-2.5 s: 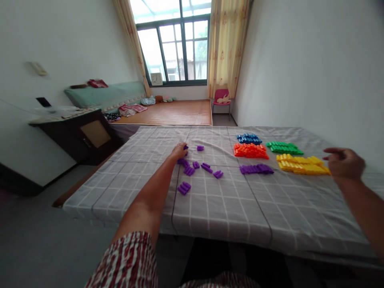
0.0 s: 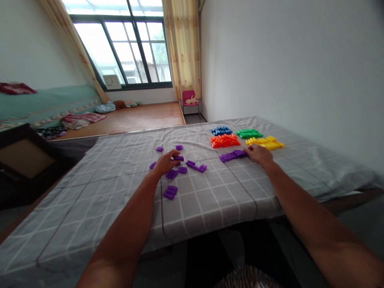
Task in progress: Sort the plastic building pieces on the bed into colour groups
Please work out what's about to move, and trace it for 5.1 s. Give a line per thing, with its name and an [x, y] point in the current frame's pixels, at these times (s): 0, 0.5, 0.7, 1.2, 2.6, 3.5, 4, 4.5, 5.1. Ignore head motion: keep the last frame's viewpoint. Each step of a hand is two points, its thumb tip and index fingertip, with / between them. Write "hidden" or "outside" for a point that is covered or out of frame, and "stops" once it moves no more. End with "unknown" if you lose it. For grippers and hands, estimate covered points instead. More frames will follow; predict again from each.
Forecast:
small purple building piece: [191, 165] [191, 165] [191, 165] [191, 165] [191, 165] [191, 165] [208, 167] [223, 167] [226, 165]
small purple building piece: [202, 168] [202, 168] [202, 168] [202, 168] [216, 162] hidden hidden hidden hidden
small purple building piece: hidden [188, 163] [189, 162] [200, 157] hidden hidden hidden hidden hidden
left hand: [181, 161]/[180, 155] [156, 152]/[156, 149] [148, 156]/[149, 153] [150, 156]/[151, 154] [146, 169]/[146, 165] stops
right hand: [244, 148]/[248, 150] [194, 163]/[192, 159] [185, 165]/[183, 158] [199, 162]/[195, 155] [219, 167]/[214, 160] [195, 170]/[191, 164] [213, 170]/[206, 167] [227, 172]/[222, 167] [249, 155]/[250, 154]

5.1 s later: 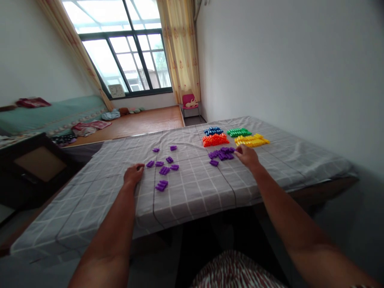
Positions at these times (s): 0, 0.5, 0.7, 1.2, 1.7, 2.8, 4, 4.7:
small purple building piece: [169, 160] [169, 160] [169, 160] [169, 160] [169, 160] [169, 160] [169, 160] [209, 147]
small purple building piece: [175, 167] [175, 167] [175, 167] [174, 168] [233, 154] hidden hidden hidden
right hand: [235, 153]/[236, 152] [214, 168]/[210, 164] [215, 165]/[215, 161] [176, 172]/[173, 168] [230, 155]/[232, 151] [175, 171]/[166, 170] [176, 160]/[170, 158] [207, 150]/[214, 149]

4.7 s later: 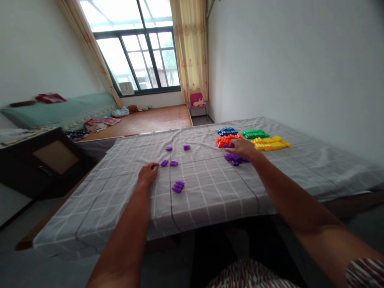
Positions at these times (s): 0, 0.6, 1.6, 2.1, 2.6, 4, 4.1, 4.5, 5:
small purple building piece: [187, 147] [187, 147] [211, 148] [228, 161] hidden hidden hidden hidden hidden
ridged purple building piece: [178, 186] [178, 186] [178, 186] [178, 186] [178, 186] [178, 186] [178, 186] [189, 185] [245, 151]
right hand: [225, 150]/[231, 150] [226, 148]/[231, 149] [214, 150]/[210, 149] [231, 165]/[226, 162] [186, 167]/[182, 163] [215, 162]/[210, 156] [198, 176]/[191, 173] [190, 190]/[182, 189] [246, 156]/[238, 148]

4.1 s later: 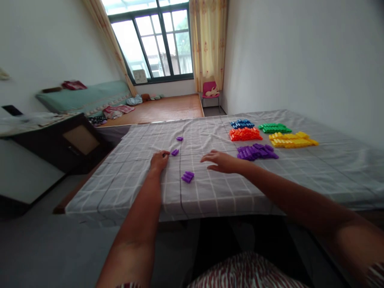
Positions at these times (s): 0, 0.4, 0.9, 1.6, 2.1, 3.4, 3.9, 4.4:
small purple building piece: [180, 138] [180, 138] [180, 138] [180, 138] [180, 138] hidden [186, 143] [197, 151]
small purple building piece: [175, 152] [175, 152] [175, 152] [174, 153] [220, 144] hidden hidden hidden
ridged purple building piece: [188, 177] [199, 176] [261, 146] hidden hidden hidden hidden hidden
right hand: [209, 168]/[201, 164] [199, 181]/[191, 179] [262, 152]/[254, 142] [173, 158]/[173, 153] [223, 149]/[216, 140] unknown

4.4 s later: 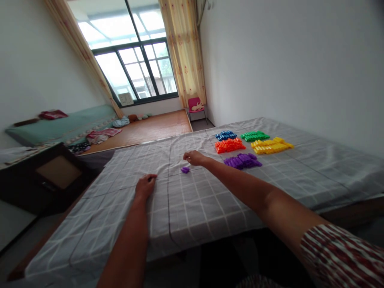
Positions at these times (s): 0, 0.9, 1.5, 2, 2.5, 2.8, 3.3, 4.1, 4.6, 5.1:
small purple building piece: [185, 170] [251, 151] hidden hidden hidden hidden hidden hidden hidden hidden
left hand: [153, 179]/[156, 177] [153, 178]/[155, 176] [151, 177]/[152, 176] [158, 178]/[158, 173] [200, 165]/[202, 162] [210, 164]/[213, 162] [200, 165]/[203, 164] [199, 166]/[201, 163] [198, 164]/[198, 161] [197, 164]/[198, 161]
right hand: [187, 162]/[183, 162] [253, 154]/[246, 148] [262, 154]/[259, 153] [267, 157]/[263, 155] [263, 160]/[257, 156] [261, 158]/[256, 156] [270, 159]/[265, 157] [269, 160]/[265, 159] [266, 160]/[262, 158] [262, 161]/[259, 157]

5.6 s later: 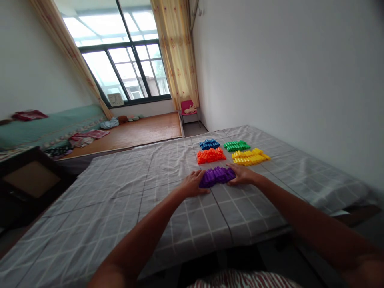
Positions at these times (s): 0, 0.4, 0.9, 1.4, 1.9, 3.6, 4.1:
bunch of purple building pieces: [217, 176] [199, 171] [164, 171] [149, 177] stops
bunch of yellow building pieces: [250, 157] [250, 157] [250, 157] [250, 157] [250, 157] [242, 159] [223, 166]
left hand: [209, 193]/[207, 171] [194, 183]/[194, 170] [163, 172]/[163, 167] [146, 168]/[147, 164] [184, 183]/[188, 181] [239, 170]/[230, 152] [219, 176]/[216, 158]
right hand: [229, 184]/[224, 166] [206, 176]/[202, 162] [168, 176]/[166, 161] [163, 163]/[160, 155] [227, 185]/[221, 177] unknown

